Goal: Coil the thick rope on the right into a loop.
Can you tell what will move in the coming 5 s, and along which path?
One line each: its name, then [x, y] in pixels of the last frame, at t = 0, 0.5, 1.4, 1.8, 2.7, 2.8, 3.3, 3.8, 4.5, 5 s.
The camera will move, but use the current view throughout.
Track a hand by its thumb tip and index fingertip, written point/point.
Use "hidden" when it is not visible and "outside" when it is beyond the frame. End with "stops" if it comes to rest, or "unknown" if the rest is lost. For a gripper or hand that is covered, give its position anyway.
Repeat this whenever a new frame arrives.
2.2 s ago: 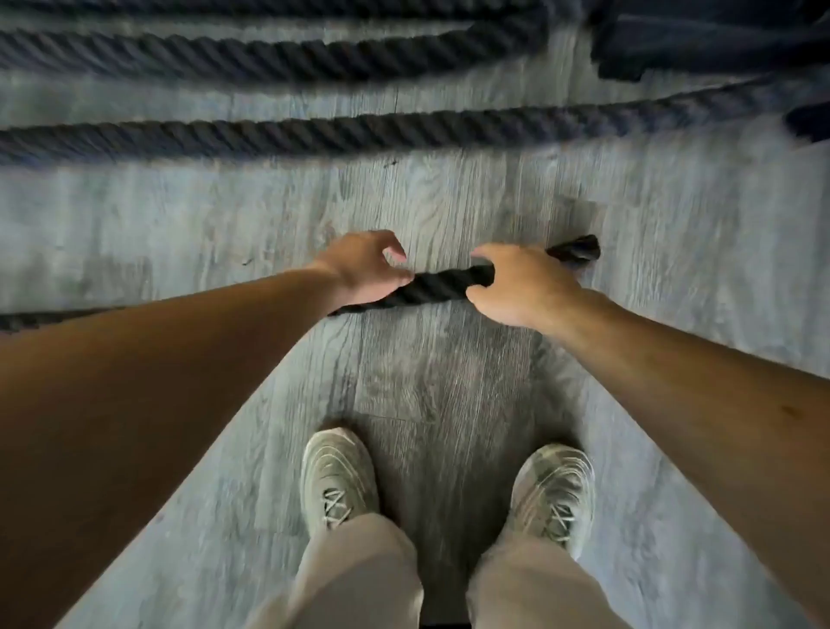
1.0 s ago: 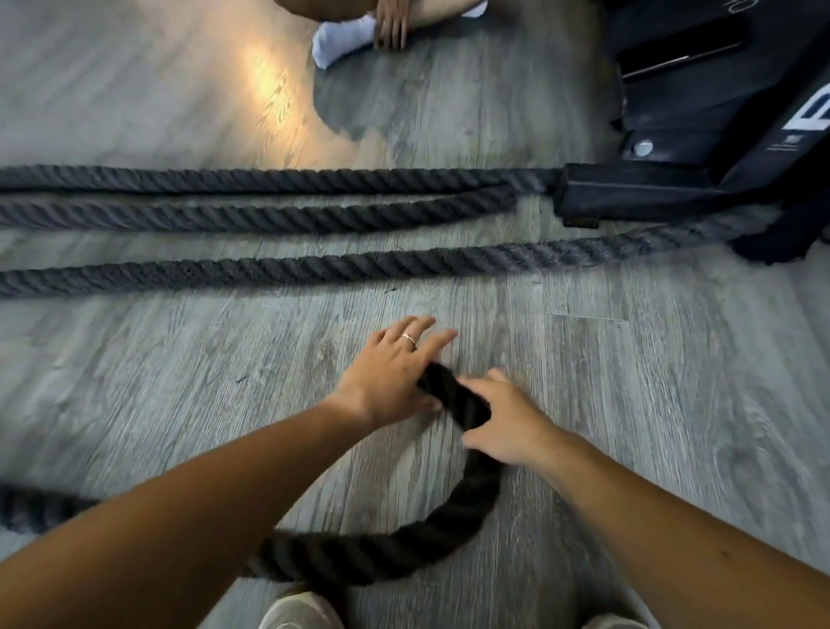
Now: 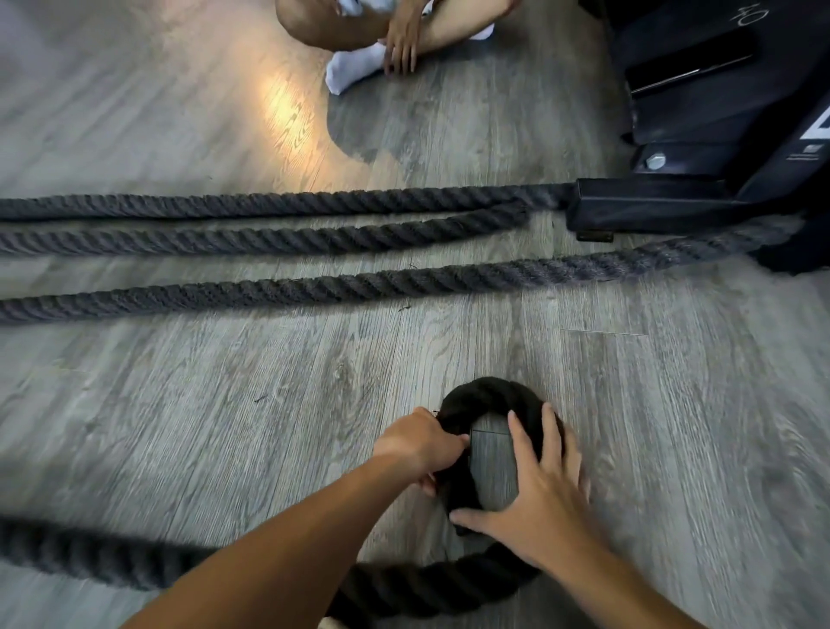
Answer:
thick black battle rope: [460, 493] [473, 483] [476, 478] [477, 522] [487, 531] [491, 534] [484, 533] [490, 547] [494, 509] [484, 500]
left hand: [466, 435]/[431, 437] [475, 400]/[468, 365] [430, 397]/[403, 366] [429, 451]/[402, 439] [428, 467]/[380, 446] [443, 470]/[391, 402] [476, 432]/[451, 362] [474, 426]/[451, 364] [455, 424]/[402, 384] [447, 424]/[413, 375]
right hand: [451, 510]/[515, 405] [481, 509]/[493, 423] [520, 428]/[568, 429] [487, 458]/[540, 389] [495, 454]/[512, 370] [494, 454]/[509, 373] [514, 468]/[572, 409] [494, 434]/[504, 354] [509, 423]/[488, 346] [529, 457]/[570, 385]

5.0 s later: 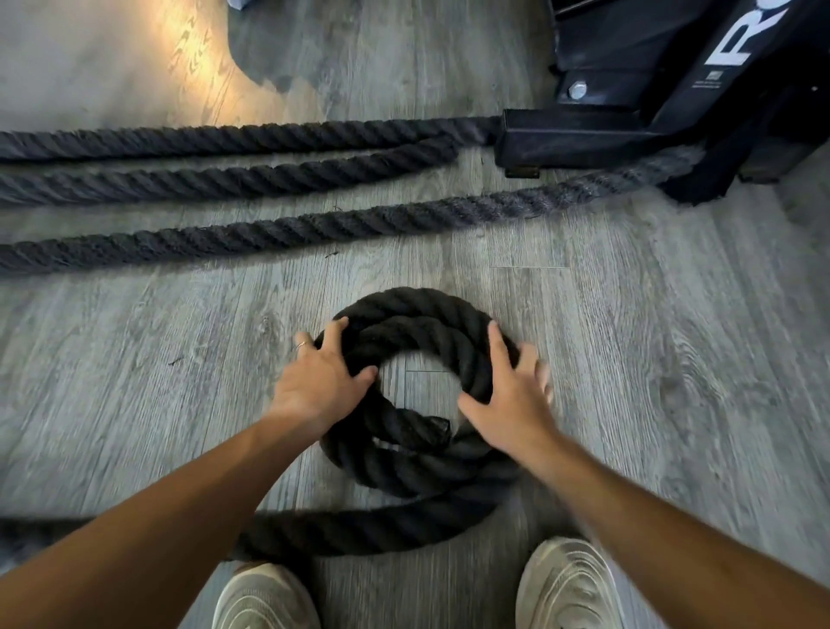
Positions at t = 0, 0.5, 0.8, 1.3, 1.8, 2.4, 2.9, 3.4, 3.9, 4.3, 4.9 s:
thick black battle rope: [418, 434] [422, 436] [423, 435] [413, 442] [410, 444] [421, 442] [427, 447] [422, 449] [426, 446] [432, 448] [428, 426]
left hand: [378, 367]/[342, 322] [381, 355]/[362, 306] [369, 363]/[336, 319] [373, 341]/[348, 298] [345, 367]/[308, 327] [376, 328]/[365, 276] [363, 394]/[293, 374] [403, 354]/[380, 290] [378, 371]/[328, 328] [404, 347]/[384, 282] [380, 347]/[327, 300]
right hand: [459, 390]/[496, 318] [464, 371]/[512, 319] [482, 378]/[524, 337] [452, 357]/[507, 318] [462, 350]/[470, 296] [463, 401]/[523, 372] [454, 336]/[461, 283] [457, 400]/[494, 349] [451, 347]/[472, 280] [455, 410]/[507, 362] [459, 354]/[491, 291]

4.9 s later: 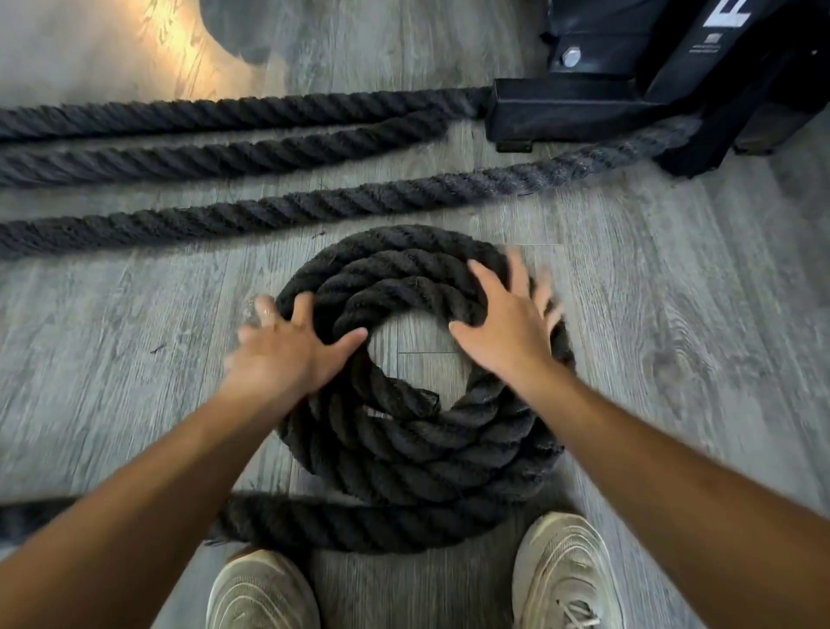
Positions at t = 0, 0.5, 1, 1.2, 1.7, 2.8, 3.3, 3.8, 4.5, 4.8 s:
thick black battle rope: [421, 409] [414, 399] [418, 396] [416, 393] [409, 406] [411, 408] [411, 401] [418, 408] stops
left hand: [370, 330]/[314, 282] [361, 327]/[308, 278] [354, 320]/[288, 285] [376, 315]/[341, 253] [348, 385]/[271, 348] [350, 353]/[278, 307] [344, 319]/[308, 253] [353, 343]/[291, 294] [365, 386]/[271, 347] [355, 329]/[301, 284]
right hand: [452, 335]/[484, 269] [459, 370]/[483, 305] [462, 334]/[500, 281] [458, 391]/[509, 348] [462, 325]/[455, 277] [469, 311]/[475, 268] [479, 362]/[505, 314] [486, 333]/[509, 299] [491, 306]/[479, 262] [462, 358]/[506, 317]

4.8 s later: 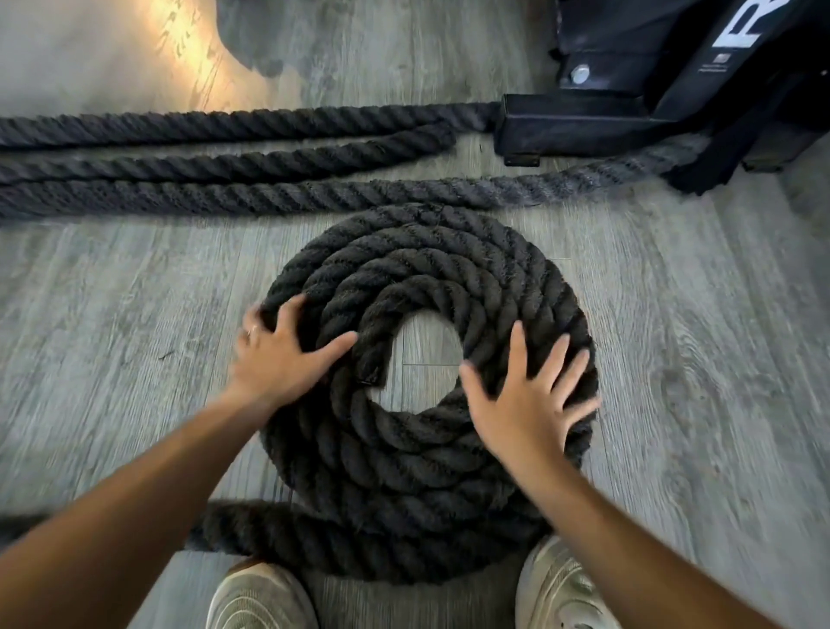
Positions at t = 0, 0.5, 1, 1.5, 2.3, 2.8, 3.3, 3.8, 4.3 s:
thick black battle rope: [428, 421] [423, 417] [422, 412] [414, 406] [410, 375] [400, 385] [398, 385] [413, 374] [379, 382]
left hand: [361, 339]/[309, 293] [372, 342]/[314, 288] [342, 334]/[293, 306] [322, 336]/[271, 326] [367, 377]/[363, 339] [404, 399]/[368, 376] [360, 396]/[356, 363] [417, 386]/[382, 377] [362, 390]/[351, 360]
right hand: [467, 370]/[512, 330] [468, 369]/[495, 322] [456, 360]/[490, 315] [486, 366]/[503, 314] [447, 401]/[467, 360] [474, 333]/[457, 297] [434, 425]/[454, 373] [476, 328]/[456, 295] [468, 402]/[490, 362]

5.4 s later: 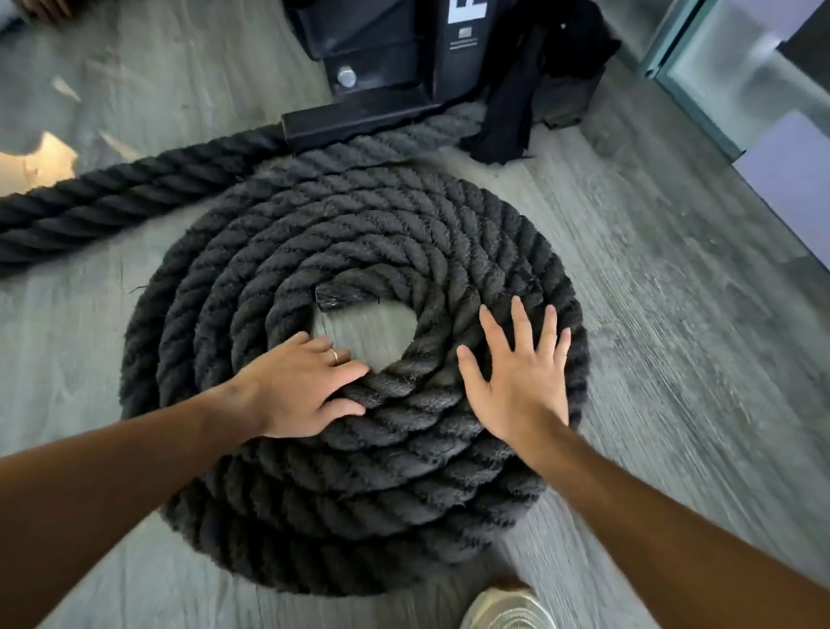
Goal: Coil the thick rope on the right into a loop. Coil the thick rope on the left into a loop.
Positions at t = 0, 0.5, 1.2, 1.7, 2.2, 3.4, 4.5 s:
thick black battle rope: [376, 386] [470, 289] [571, 343] [559, 322] [621, 297] [609, 310] [609, 310]
thick black battle rope: [136, 205] [136, 205] [136, 205] [136, 205] [136, 205] [142, 222] [340, 592]
left hand: [371, 402]/[363, 370] [524, 378]/[497, 346] [567, 349]/[548, 321] [463, 294]/[414, 253] [540, 344]/[498, 297] [203, 230]/[167, 222] [280, 427]/[260, 388]
right hand: [471, 341]/[494, 300] [555, 346]/[592, 314] [630, 305]/[660, 275] [605, 336]/[648, 299] [691, 299]/[712, 278] [291, 265]/[270, 236] [338, 457]/[315, 380]

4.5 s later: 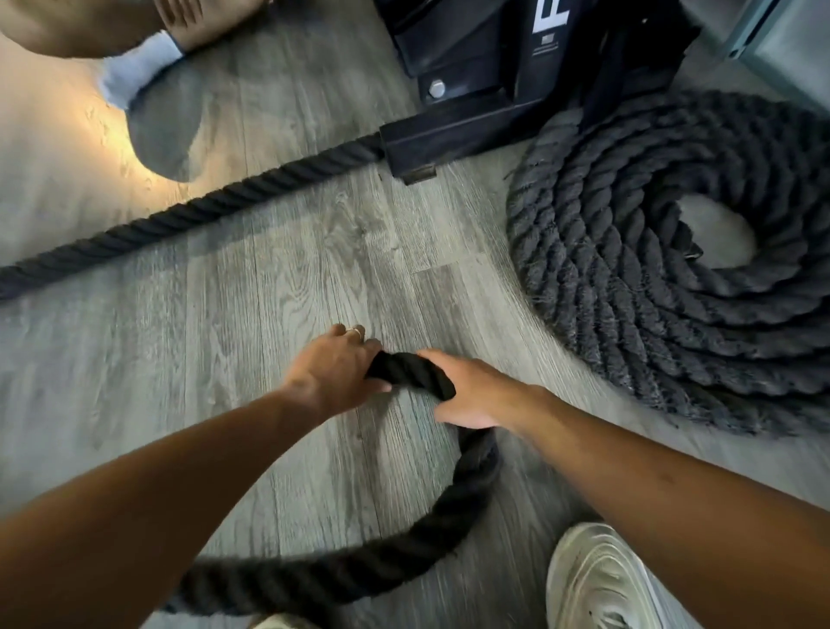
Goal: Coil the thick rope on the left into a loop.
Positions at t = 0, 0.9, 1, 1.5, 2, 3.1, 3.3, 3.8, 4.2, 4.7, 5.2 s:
thick black battle rope: [460, 499] [389, 442] [382, 443] [398, 443] [386, 460] [393, 476] [392, 481] [395, 474] [409, 506] [381, 462] [391, 440]
left hand: [392, 383]/[372, 353] [389, 384]/[350, 370] [404, 368]/[379, 321] [375, 382]/[337, 396] [380, 397]/[339, 427] [406, 413]/[389, 329] [419, 402]/[407, 324] [402, 379]/[337, 352] [423, 378]/[395, 314] [380, 367]/[337, 318] [400, 368]/[357, 307]
right hand: [440, 409]/[417, 347] [390, 460]/[404, 424] [395, 460]/[407, 428] [448, 404]/[454, 356] [407, 420]/[504, 376] [415, 423]/[468, 354] [423, 413]/[424, 329] [427, 412]/[502, 355] [430, 417]/[426, 326] [424, 436]/[502, 376] [448, 384]/[479, 322]

